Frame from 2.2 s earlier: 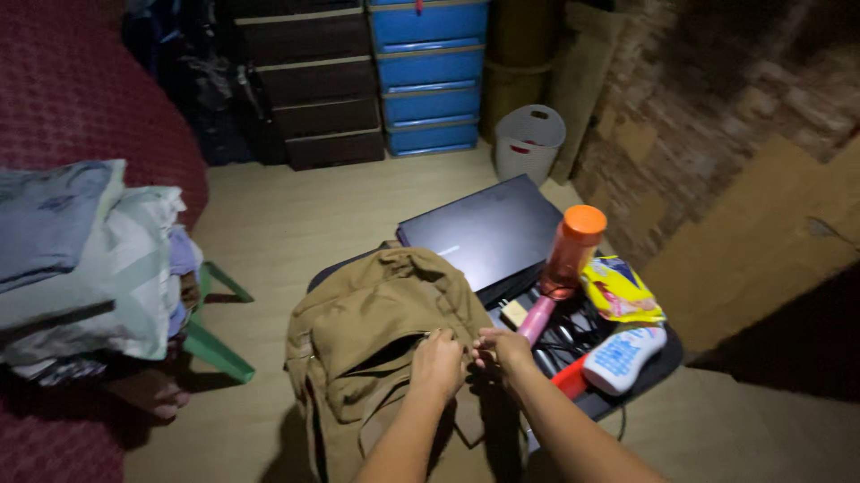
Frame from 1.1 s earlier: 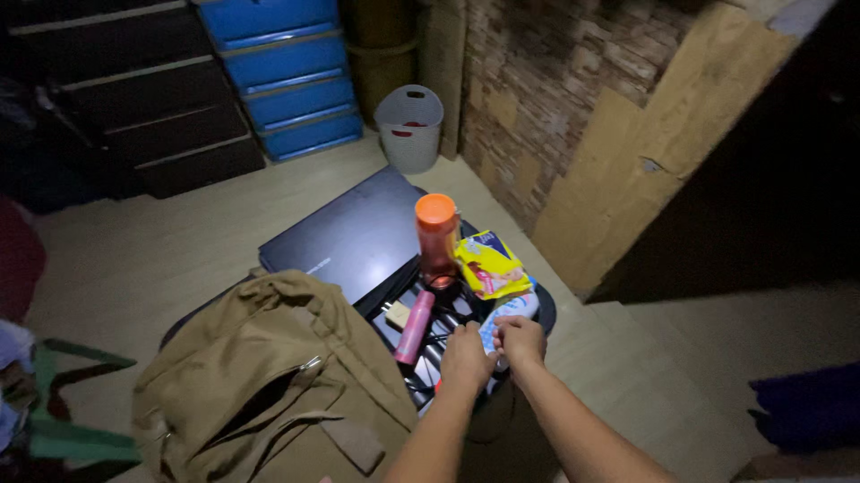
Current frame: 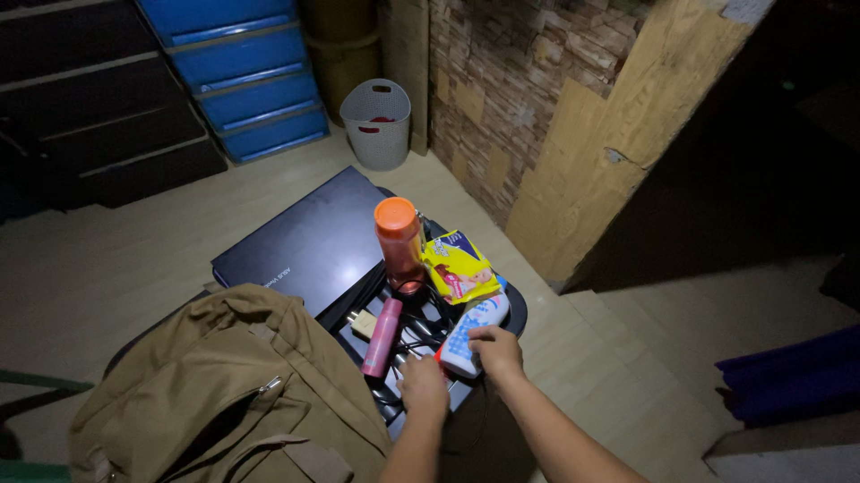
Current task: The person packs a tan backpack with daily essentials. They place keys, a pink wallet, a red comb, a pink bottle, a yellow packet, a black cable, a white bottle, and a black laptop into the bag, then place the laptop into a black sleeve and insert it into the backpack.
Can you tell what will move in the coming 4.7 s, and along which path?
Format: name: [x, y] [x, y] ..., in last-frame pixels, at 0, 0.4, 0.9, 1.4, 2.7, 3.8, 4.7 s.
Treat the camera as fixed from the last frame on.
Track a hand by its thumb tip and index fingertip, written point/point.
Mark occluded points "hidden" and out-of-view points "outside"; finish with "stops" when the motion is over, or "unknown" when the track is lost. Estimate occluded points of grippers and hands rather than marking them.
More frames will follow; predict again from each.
tan backpack: [228, 396] [228, 396] [228, 396] [228, 396] [188, 442] [227, 440] [219, 422]
red comb: [438, 357] [425, 350] [351, 358] [262, 403] hidden hidden hidden
left hand: [433, 370]/[429, 365] [404, 362]/[400, 353] [313, 355]/[311, 354] [209, 413]/[207, 401] [133, 456]/[152, 425] [202, 435]/[210, 423] [378, 366]/[373, 341]
right hand: [471, 345]/[469, 336] [459, 346]/[456, 336] [395, 349]/[396, 321] [345, 359]/[341, 351] [243, 394]/[239, 390] [294, 372]/[291, 366] [410, 336]/[402, 338]

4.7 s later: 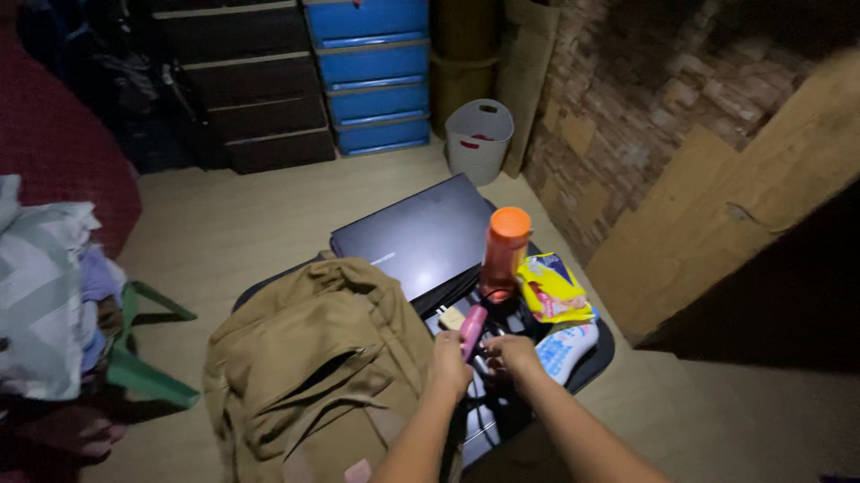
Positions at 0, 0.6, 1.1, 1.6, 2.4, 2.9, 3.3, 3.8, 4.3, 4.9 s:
tan backpack: [322, 378] [322, 378] [322, 378] [322, 378] [311, 398] [304, 391] [325, 383] stops
pink bottle: [470, 331] [467, 339] [447, 338] [389, 346] [344, 366] [349, 354] hidden hidden hidden hidden
left hand: [463, 366]/[462, 341] [464, 366]/[447, 350] [436, 364]/[428, 339] [357, 375]/[352, 355] [291, 376]/[307, 351] [283, 380]/[298, 348] [280, 396]/[300, 361] [292, 398]/[296, 363] [310, 408]/[299, 389] [317, 386]/[330, 367]
right hand: [493, 347]/[484, 346] [492, 349]/[488, 343] [451, 328]/[459, 312] [401, 334]/[411, 325] [356, 358]/[361, 353] [357, 356]/[355, 354] [356, 340]/[356, 337] [360, 354]/[360, 350] [353, 372]/[364, 340] [373, 380]/[367, 361]

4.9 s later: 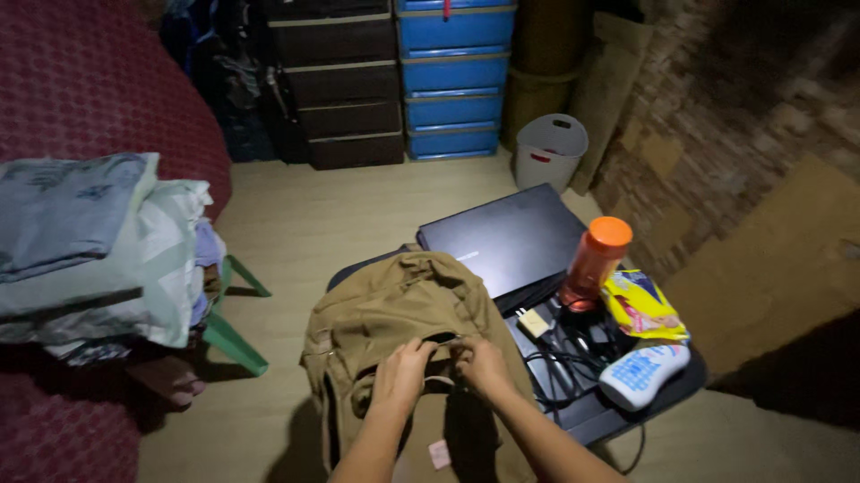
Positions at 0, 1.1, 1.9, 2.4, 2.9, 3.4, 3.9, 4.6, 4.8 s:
tan backpack: [414, 365] [407, 348] stops
yellow wipes packet: [644, 306] [644, 306] [644, 306] [640, 307] [637, 310] [645, 316] [663, 323] [628, 327] [590, 332]
left hand: [419, 360]/[431, 345] [451, 333]/[448, 321] [626, 329]/[621, 324] [640, 340]/[636, 331] [647, 341]/[629, 314] [647, 336]/[625, 320] [642, 312]/[616, 317] [606, 327]/[609, 323] [579, 314]/[580, 318]
right hand: [461, 366]/[456, 347] [538, 363]/[535, 352] [640, 339]/[640, 334] [668, 340]/[680, 325] [662, 334]/[662, 321] [672, 333]/[681, 327] [719, 346]/[724, 334] [677, 327]/[667, 345] [621, 326]/[615, 339]

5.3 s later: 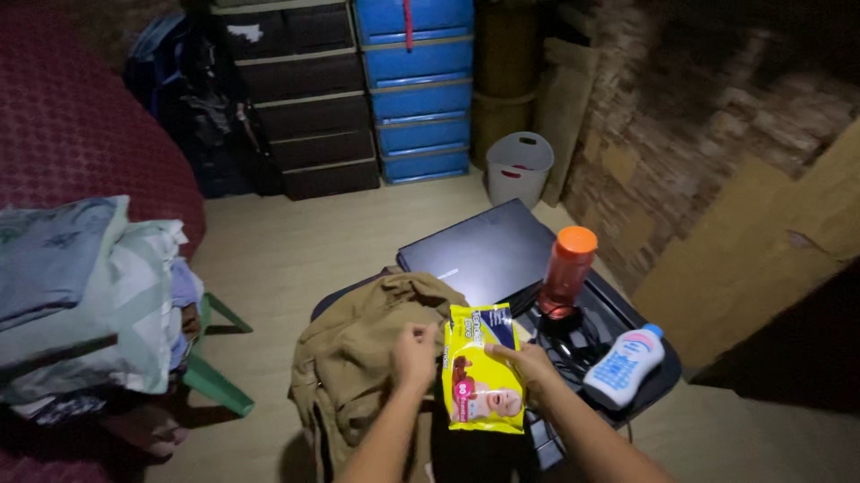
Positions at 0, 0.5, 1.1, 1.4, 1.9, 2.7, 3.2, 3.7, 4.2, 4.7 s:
tan backpack: [390, 382] [394, 383] [403, 382] [408, 384] [399, 384] [393, 393] [403, 392] stops
yellow wipes packet: [482, 368] [439, 412] [424, 424] [416, 425] [401, 418] [397, 410] [395, 402] [389, 402] [393, 391] [404, 382]
left hand: [432, 327]/[426, 333] [375, 394]/[377, 392] [366, 388]/[364, 385] [359, 380]/[362, 377] [357, 384]/[360, 376] [351, 388]/[366, 373] [345, 388]/[349, 376] [343, 379]/[347, 365] [343, 381]/[347, 370] [328, 394]/[339, 382]
right hand: [490, 350]/[487, 348] [440, 386]/[439, 390] [424, 400]/[424, 404] [413, 402]/[411, 408] [402, 392]/[396, 403] [412, 381]/[400, 383] [419, 373]/[419, 367] [384, 385]/[377, 387] [388, 378]/[395, 382] [404, 371]/[412, 380]

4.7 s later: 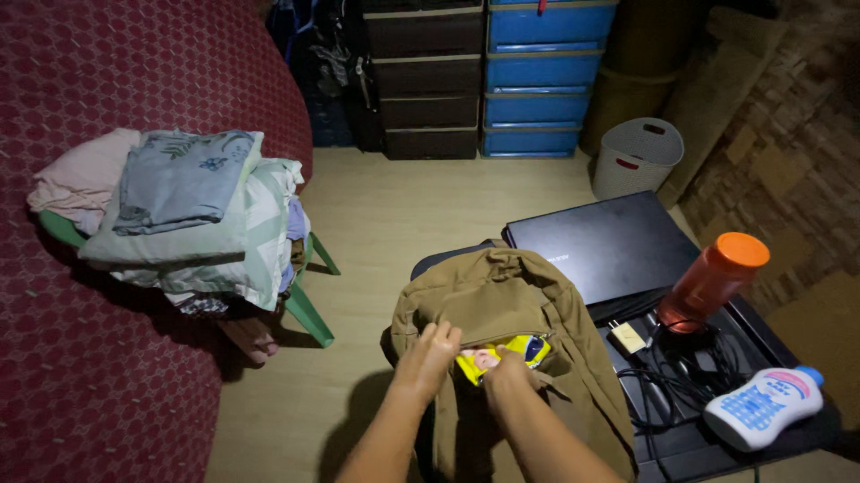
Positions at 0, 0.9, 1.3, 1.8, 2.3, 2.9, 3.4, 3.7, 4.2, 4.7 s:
yellow wipes packet: [497, 357] [507, 342] hidden hidden hidden hidden hidden hidden hidden hidden
left hand: [438, 352]/[450, 343] [478, 355]/[488, 340] [472, 362]/[477, 355] [465, 367]/[466, 360] [490, 362]/[486, 341] [504, 349]/[494, 352] [578, 339]/[570, 334] [652, 347]/[643, 347] [582, 410]/[560, 385] [579, 438]/[569, 430]
right hand: [499, 346]/[505, 356] [504, 350]/[498, 348] [500, 346]/[494, 341] [511, 369]/[501, 346] [528, 354]/[519, 342] [552, 345]/[535, 328] [661, 357]/[654, 345] [747, 365]/[740, 353] [765, 368]/[761, 354] [634, 444]/[637, 432]

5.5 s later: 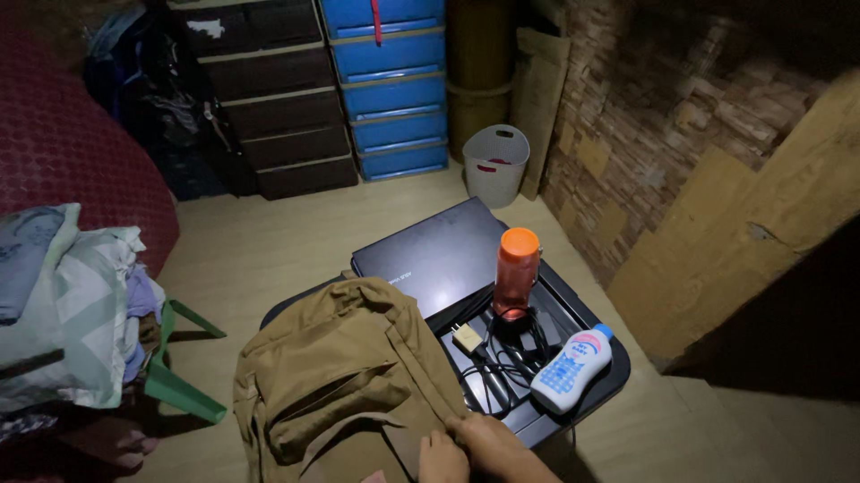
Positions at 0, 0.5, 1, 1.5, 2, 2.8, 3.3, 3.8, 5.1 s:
tan backpack: [349, 389] [349, 392] [336, 384] [335, 387] [337, 378] [332, 376] [347, 379] [352, 387] [374, 417]
left hand: [458, 452]/[452, 451] [459, 446]/[448, 441] [434, 399]/[428, 409] [371, 317]/[373, 329] [360, 283]/[363, 286] [282, 240]/[282, 261] [297, 251]/[284, 265] [379, 269]/[366, 280] [380, 334]/[381, 322]
right hand: [460, 448]/[453, 430] [463, 422]/[464, 420] [421, 361]/[424, 361] [424, 335]/[426, 337] [397, 337]/[402, 335] [419, 370]/[394, 322] [429, 330]/[411, 293] [423, 376]/[407, 338] [569, 340]/[617, 321]

